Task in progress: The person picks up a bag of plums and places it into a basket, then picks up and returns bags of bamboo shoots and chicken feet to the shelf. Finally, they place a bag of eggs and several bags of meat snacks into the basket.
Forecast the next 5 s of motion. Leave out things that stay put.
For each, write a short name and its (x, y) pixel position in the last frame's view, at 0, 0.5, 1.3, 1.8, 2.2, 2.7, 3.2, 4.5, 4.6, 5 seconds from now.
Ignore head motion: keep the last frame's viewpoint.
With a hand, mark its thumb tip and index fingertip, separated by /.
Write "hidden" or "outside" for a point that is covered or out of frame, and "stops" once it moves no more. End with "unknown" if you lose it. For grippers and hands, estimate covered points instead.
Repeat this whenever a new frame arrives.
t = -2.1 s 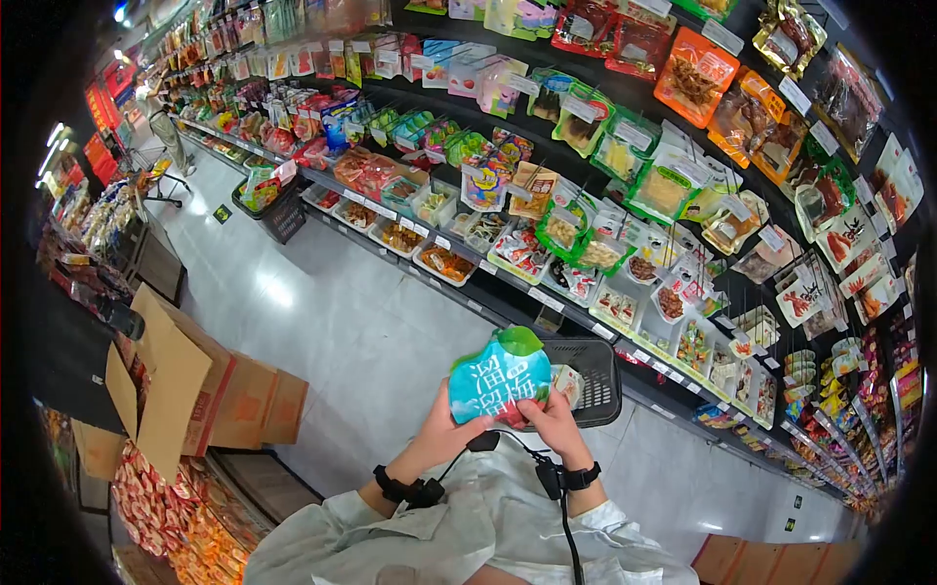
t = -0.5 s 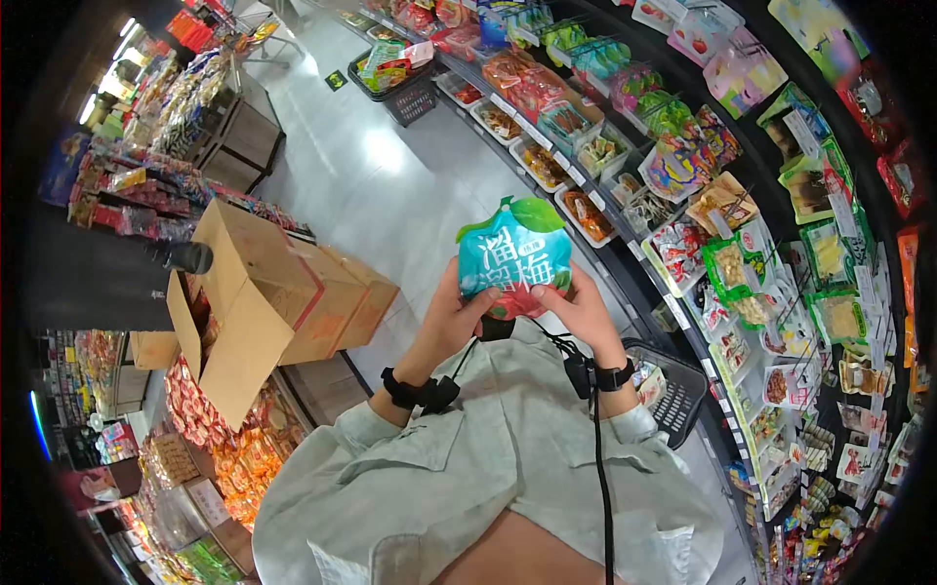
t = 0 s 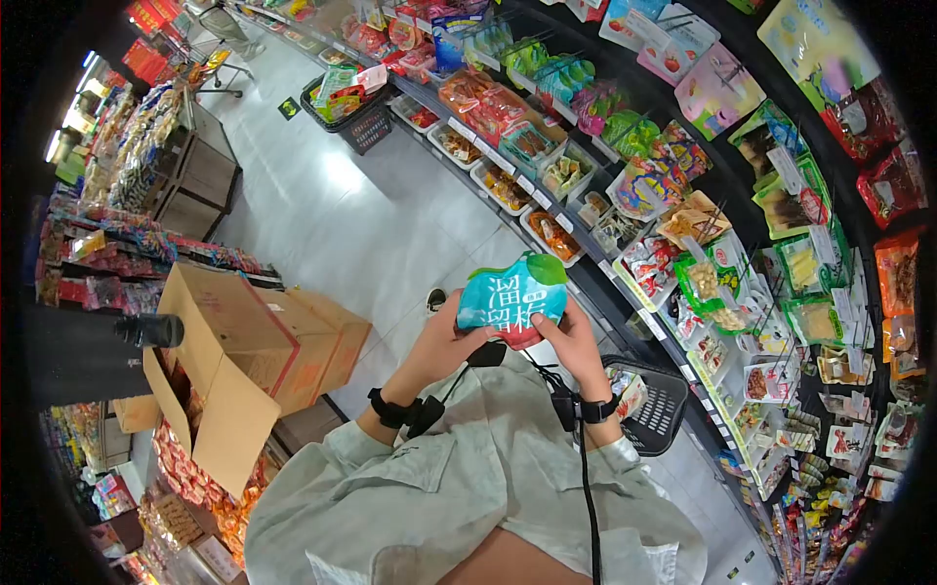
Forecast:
teal plum snack bag: (512, 300) (414, 190) (468, 80) (500, 106) (512, 103) (519, 101) (526, 95) (552, 87) stops
left hand: (491, 328)/(485, 294) (386, 200)/(392, 199) (444, 85)/(449, 87) (485, 105)/(485, 112) (504, 96)/(498, 100) (509, 90)/(501, 94) (510, 94)/(507, 97) (476, 157)/(482, 164) (479, 161)/(486, 170) (508, 159)/(510, 163)
right hand: (536, 316)/(537, 290) (461, 187)/(459, 191) (497, 87)/(495, 94) (517, 110)/(518, 116) (534, 106)/(536, 111) (539, 112)/(541, 117) (543, 98)/(544, 106) (561, 262)/(559, 257) (555, 311)/(554, 304) (457, 451)/(453, 445)

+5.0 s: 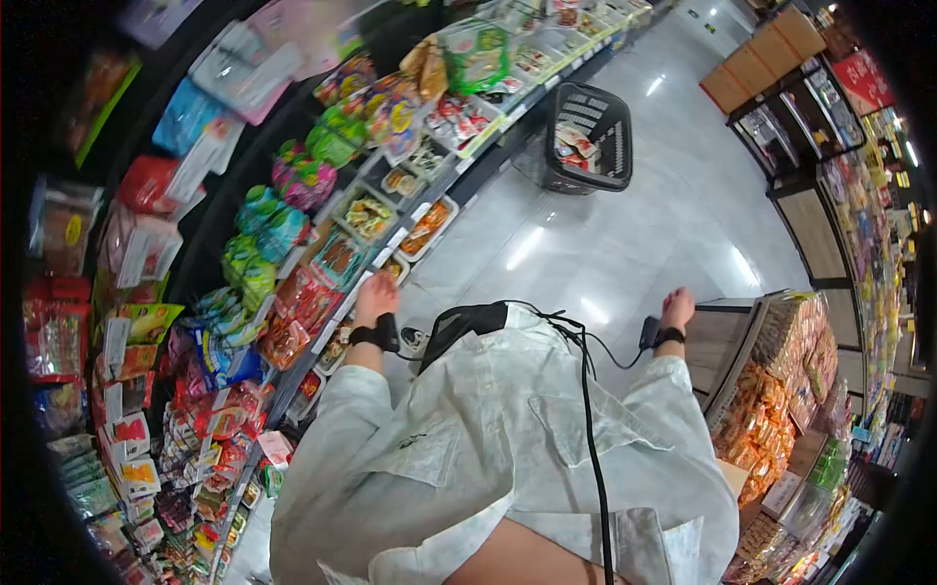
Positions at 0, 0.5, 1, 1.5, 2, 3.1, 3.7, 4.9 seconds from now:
white chicken feet bag: (572, 137) (572, 137) (572, 137) (572, 137) (572, 137) (573, 137) (625, 85) (752, 134)
left hand: (379, 275)/(383, 273) (450, 284)/(452, 284) (553, 183)/(555, 185) (563, 163)/(564, 165) (583, 186)/(583, 186) (573, 169)/(577, 172) (618, 118)/(621, 123) (757, 147)/(747, 137)
right hand: (680, 289)/(676, 293) (660, 339)/(657, 340) (704, 310)/(700, 310) (722, 241)/(716, 244) (693, 135)/(692, 139) (584, 146)/(580, 152) (641, 83)/(635, 87) (765, 133)/(754, 126)

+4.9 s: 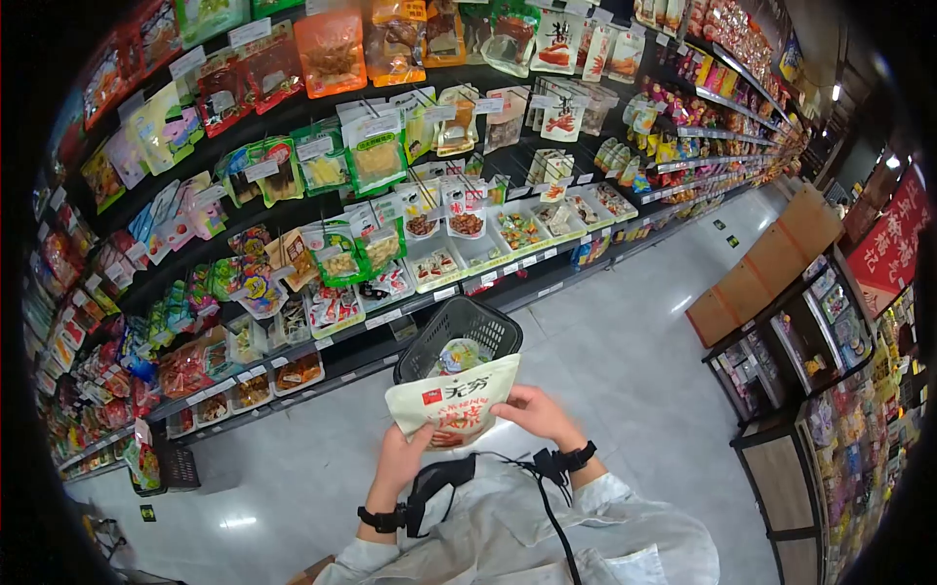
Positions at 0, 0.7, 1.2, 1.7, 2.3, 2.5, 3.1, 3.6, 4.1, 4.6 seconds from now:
white chicken feet bag: (455, 407) (525, 434) (659, 389) (679, 285) (646, 145) (639, 111) (623, 74) (633, 68) (625, 63) (627, 62)
left hand: (432, 427)/(432, 409) (509, 453)/(511, 436) (656, 398)/(651, 388) (676, 313)/(666, 301) (648, 168)/(639, 157) (640, 131)/(630, 123) (625, 91)/(613, 82) (630, 88)/(624, 74) (619, 81)/(613, 70) (617, 81)/(613, 69)
right hand: (495, 410)/(487, 395) (565, 444)/(556, 434) (684, 396)/(676, 384) (703, 288)/(697, 280) (665, 150)/(673, 134) (653, 119)/(660, 101) (635, 78)/(640, 65) (640, 72)/(642, 62) (633, 69)/(639, 58) (632, 69)/(638, 57)

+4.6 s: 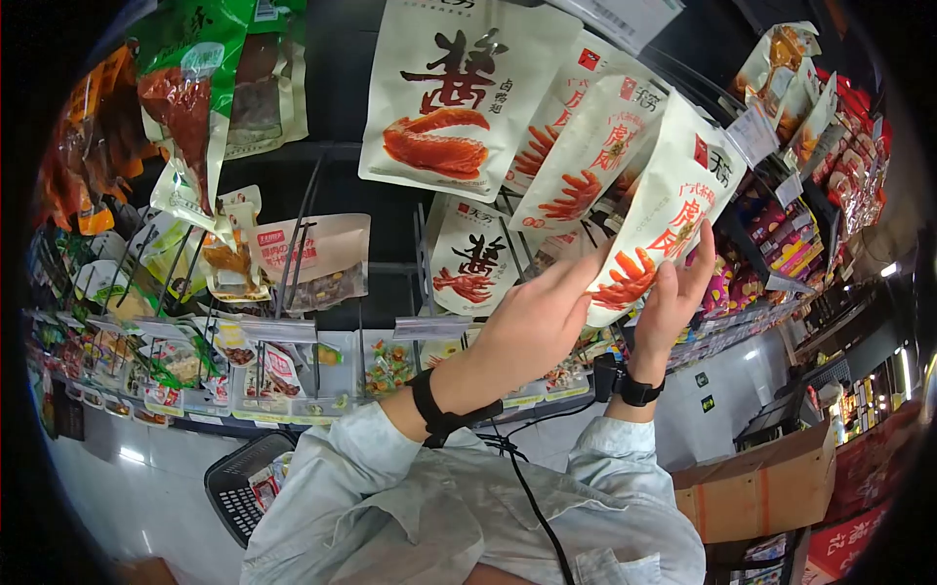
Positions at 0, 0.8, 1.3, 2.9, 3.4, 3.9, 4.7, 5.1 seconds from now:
white chicken feet bag: (666, 214) (654, 187) (613, 148) (590, 165) stops
left hand: (586, 301)/(597, 250) (567, 279)/(579, 214) (552, 269)/(558, 199) outside outside outside (204, 558)/(201, 551) (219, 543)/(201, 518)
right hand: (666, 259)/(706, 223) (653, 234)/(686, 199) (597, 194)/(647, 159) (501, 554)/(502, 555) (429, 555)/(427, 552) (356, 576)/(359, 571) (268, 505)/(271, 506) (298, 512)/(301, 508)

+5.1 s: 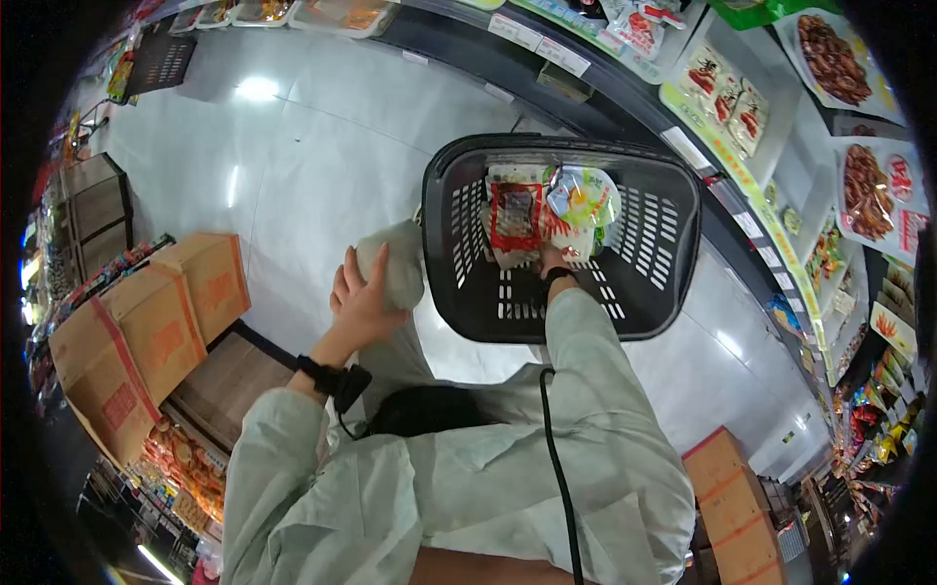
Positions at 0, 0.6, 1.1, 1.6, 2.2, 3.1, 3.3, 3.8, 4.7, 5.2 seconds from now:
white chicken feet bag: (564, 231) (539, 238) (596, 552) outside outside outside hidden hidden hidden hidden
left hand: (405, 317)/(384, 248) (405, 338)/(385, 273) outside/(565, 529) unknown
right hand: (532, 251)/(538, 246) (557, 253)/(554, 260) outside unknown

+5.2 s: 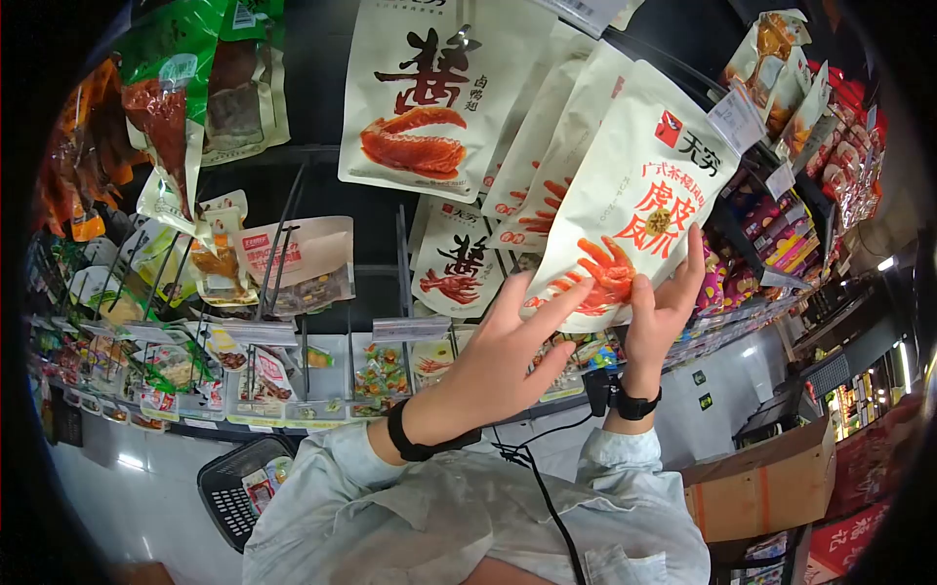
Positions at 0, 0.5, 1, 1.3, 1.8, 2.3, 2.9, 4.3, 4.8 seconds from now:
white chicken feet bag: (641, 205) (639, 185) (607, 161) (590, 141) (573, 168) (573, 168) (573, 168) hidden hidden
left hand: (569, 348)/(588, 283) (571, 327)/(576, 251) (568, 302)/(544, 222) (559, 285)/(519, 212) (440, 430)/(454, 400) (343, 440)/(349, 436) outside (151, 574)/(152, 569) (170, 517)/(170, 513)
right hand: (638, 272)/(693, 227) (636, 254)/(685, 208) (612, 225)/(646, 179) (597, 200)/(631, 157) (580, 360)/(590, 351) (534, 538)/(538, 536) (519, 552)/(514, 554) (303, 518)/(306, 517) (277, 515)/(279, 513)

